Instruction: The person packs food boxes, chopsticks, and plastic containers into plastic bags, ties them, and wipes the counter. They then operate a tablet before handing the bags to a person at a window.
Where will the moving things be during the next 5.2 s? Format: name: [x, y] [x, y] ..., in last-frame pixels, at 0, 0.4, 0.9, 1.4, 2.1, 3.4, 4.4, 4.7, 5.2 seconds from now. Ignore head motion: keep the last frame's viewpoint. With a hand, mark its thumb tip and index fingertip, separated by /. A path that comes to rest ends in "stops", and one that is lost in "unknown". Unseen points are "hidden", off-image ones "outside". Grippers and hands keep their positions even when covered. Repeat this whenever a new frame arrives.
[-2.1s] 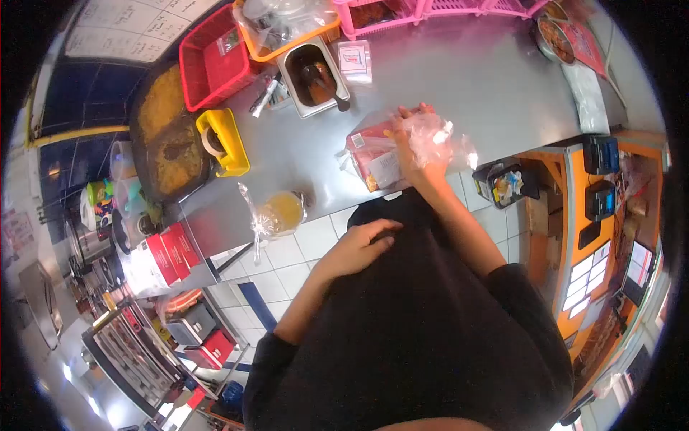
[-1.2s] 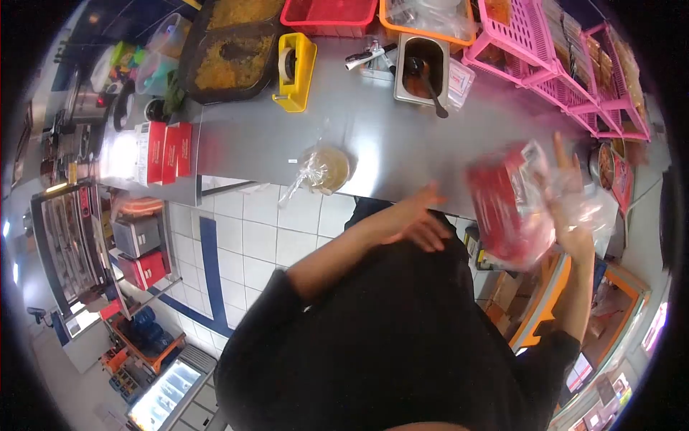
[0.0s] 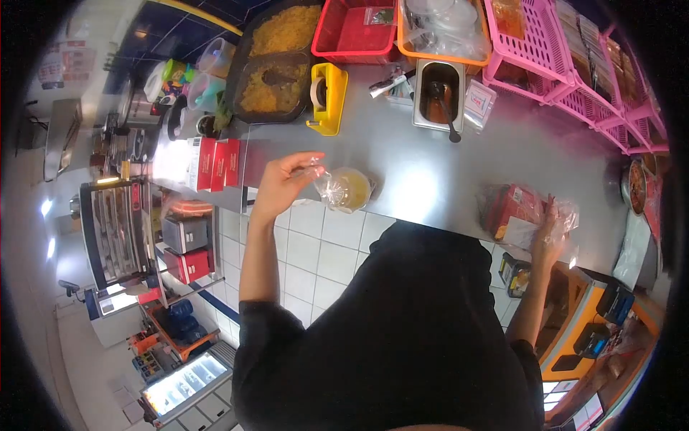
clear bag of red food boxes with receipt: [517, 215] [530, 209] [533, 207] [546, 195] [533, 203] [542, 207] [551, 210] stops
bagged cup of yellow drink: [347, 189] [351, 190] [464, 189] [486, 187] [479, 190] [476, 185] [479, 180] [478, 176] [475, 176]
thin black cable tie: hidden hidden hidden hidden hidden [484, 133] [521, 218] hidden hidden
left hand: [319, 171]/[322, 155] [319, 200]/[316, 195] [475, 200]/[481, 188] [538, 229]/[551, 219] [405, 86]/[403, 87] [470, 136]/[468, 141] [524, 212]/[524, 216] [528, 208]/[530, 213] [529, 212]/[531, 216]
right hand: [548, 213]/[552, 201] [554, 210]/[562, 213] [556, 212]/[543, 218] [550, 229]/[545, 212] [552, 219]/[543, 219] [553, 206]/[543, 202] [549, 210]/[545, 204] [553, 221]/[553, 215] [550, 224]/[548, 213]

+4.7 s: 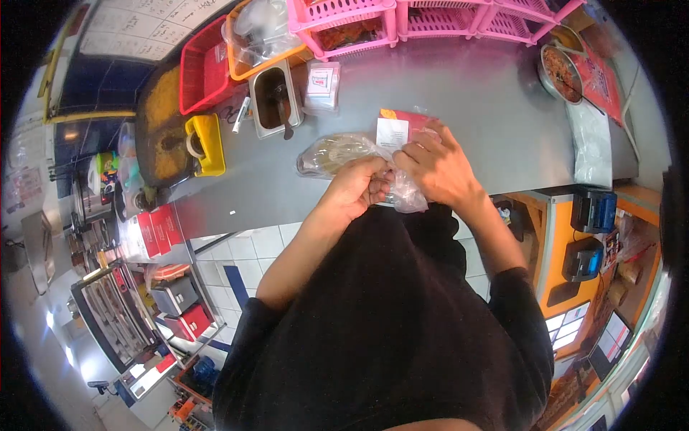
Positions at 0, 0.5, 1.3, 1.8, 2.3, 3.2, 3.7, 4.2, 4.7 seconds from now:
clear bag of red food boxes with receipt: [405, 151] [404, 149] [409, 152] [406, 151] [407, 150] [412, 158] [500, 134] [536, 135] [547, 130]
bagged cup of yellow drink: [336, 154] [333, 156] [336, 156] [336, 156] [336, 154] [330, 151] [445, 129] [497, 93] [483, 96]
left hand: [382, 164]/[389, 167] [383, 167]/[388, 170] [403, 171]/[410, 174] [405, 180]/[410, 181] [404, 174]/[399, 168] [392, 154]/[392, 158] [402, 190]/[407, 196] [177, 235]/[181, 232] [139, 243]/[144, 237]
right hand: [411, 165]/[409, 158] [409, 170]/[400, 159] [413, 163]/[422, 158] [412, 161]/[418, 160] [412, 160]/[414, 161] [421, 164]/[420, 161] [533, 138]/[527, 129] [570, 128]/[571, 143] [394, 187]/[424, 180]

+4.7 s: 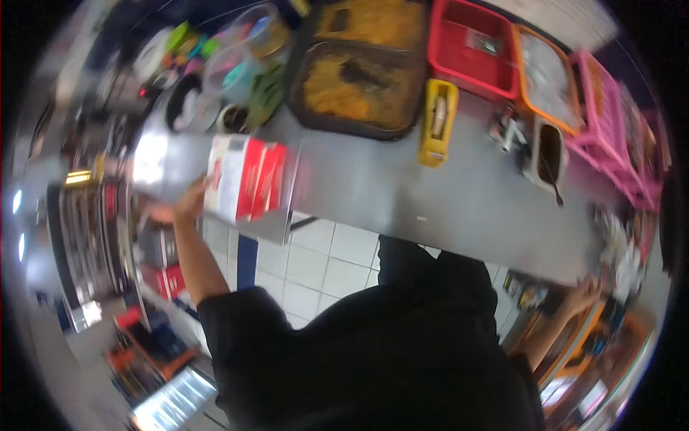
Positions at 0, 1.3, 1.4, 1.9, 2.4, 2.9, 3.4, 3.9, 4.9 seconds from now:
red and cream food box with receipt: [227, 177] [233, 164] [235, 164] [478, 228] [554, 230] stops
red and cream food box: [253, 179] [265, 167] [268, 163] [462, 220] [528, 226] [536, 238] stops
red and cream food box: [273, 178] [282, 162] [284, 161] [451, 212] [510, 219] [525, 239] stops
green cloth: [266, 94] [266, 94] [266, 94] [266, 94] [273, 84] [385, 284] [551, 294] [569, 215] [569, 215]
left hand: [207, 181]/[213, 173] [209, 171]/[229, 163] [210, 174]/[229, 166] [461, 241]/[469, 220] [273, 102]/[266, 98] [394, 270]/[390, 265] [581, 306]/[573, 307] [601, 338]/[607, 324] [513, 313]/[514, 308]
right hand: [591, 276]/[599, 277] [255, 158]/[279, 146] [257, 159]/[280, 146] [492, 238]/[483, 224] [540, 262]/[546, 251] [539, 324]/[533, 311] [534, 347]/[545, 343] [572, 390]/[570, 386] [589, 392]/[592, 398]

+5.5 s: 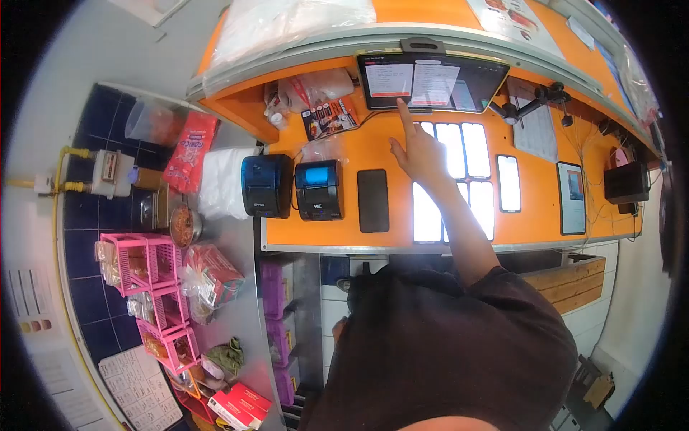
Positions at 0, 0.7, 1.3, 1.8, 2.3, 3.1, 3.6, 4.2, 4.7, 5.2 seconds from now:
clear plastic carrier bag: hidden hidden [201, 209] [231, 181] [225, 189] [256, 383] outside outside outside outside
left hand: [350, 319]/[346, 316] [351, 319]/[346, 319] [352, 337]/[350, 335] [343, 363]/[349, 363] [276, 354]/[285, 353] [244, 393]/[248, 383] outside outside outside outside
right hand: [395, 143]/[405, 101] [393, 147]/[400, 106] [227, 223]/[226, 220] [242, 172]/[243, 168] [212, 164]/[216, 157] [285, 358]/[287, 361] [289, 418]/[296, 420] outside outside outside

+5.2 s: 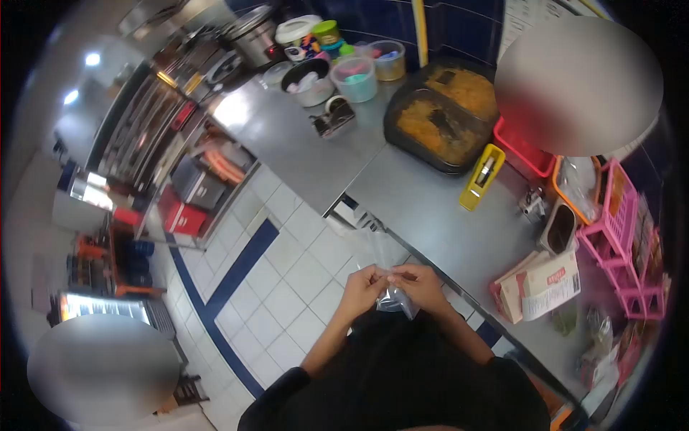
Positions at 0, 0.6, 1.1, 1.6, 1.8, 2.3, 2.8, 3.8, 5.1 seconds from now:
red and cream food box with receipt: [549, 286] [549, 286] [549, 286] [549, 286] [549, 286] [549, 286] [512, 234] [490, 234] [490, 234]
red and cream food box: [515, 293] [515, 293] [515, 293] [515, 293] [515, 293] [515, 293] [515, 293] [451, 316] [415, 194]
red and cream food box: [501, 295] [501, 295] [501, 295] [501, 295] [501, 295] [501, 295] [501, 295] [501, 295] [523, 283]
clear plastic carrier bag: [385, 275] [401, 261] [414, 270] [424, 286] [436, 292] [402, 258] [385, 288] [380, 268] [414, 190]
left hand: [390, 277]/[388, 283] [380, 248]/[380, 247] [376, 246]/[386, 229] [359, 218]/[358, 204] [384, 232]/[380, 212] [356, 235]/[349, 221] [368, 269]/[365, 265] [377, 254]/[378, 252] [377, 206]/[380, 211]
right hand: [391, 280]/[390, 275] [441, 280]/[446, 280] [443, 284]/[451, 285] [451, 314]/[461, 317] [468, 310]/[478, 309] [517, 283]/[539, 283] [501, 231]/[539, 223] [454, 309]/[484, 284] [515, 265]/[526, 268]

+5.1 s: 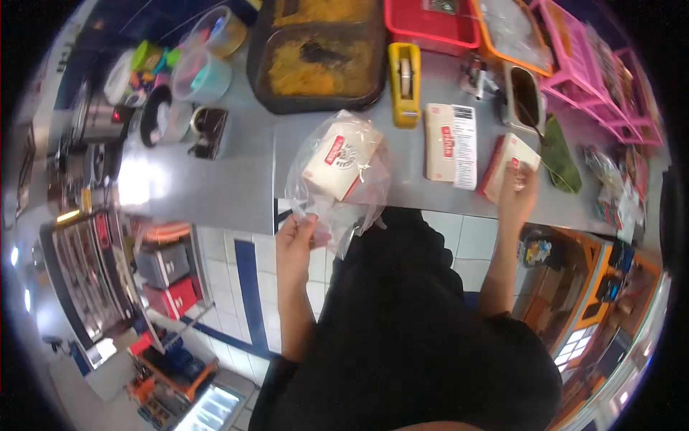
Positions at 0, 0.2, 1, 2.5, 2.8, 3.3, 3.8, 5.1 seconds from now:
red and cream food box with receipt: [450, 144] [450, 144] [450, 144] [358, 157] [338, 162] [331, 173] [453, 176] [510, 157]
red and cream food box: [342, 157] [341, 155] [311, 175] [305, 171] hidden hidden hidden [510, 123]
red and cream food box: [509, 168] [508, 170] [332, 165] [312, 165] hidden hidden hidden [510, 132]
clear plastic carrier bag: [339, 181] [335, 180] [339, 179] [339, 167] [331, 173] [321, 190] [448, 177] [513, 162]
left hand: [313, 219]/[319, 218] [300, 209]/[306, 211] [309, 231]/[309, 237] [318, 228]/[324, 232] [296, 232]/[312, 231] [227, 226]/[220, 210] [407, 176]/[391, 129] [557, 46]/[550, 32]
right hand: [499, 170]/[512, 165] [499, 157]/[535, 151] [345, 167]/[374, 147] [385, 143]/[394, 138] [387, 113]/[382, 117] [414, 135]/[414, 114] [567, 186]/[574, 172] [562, 30]/[555, 18]

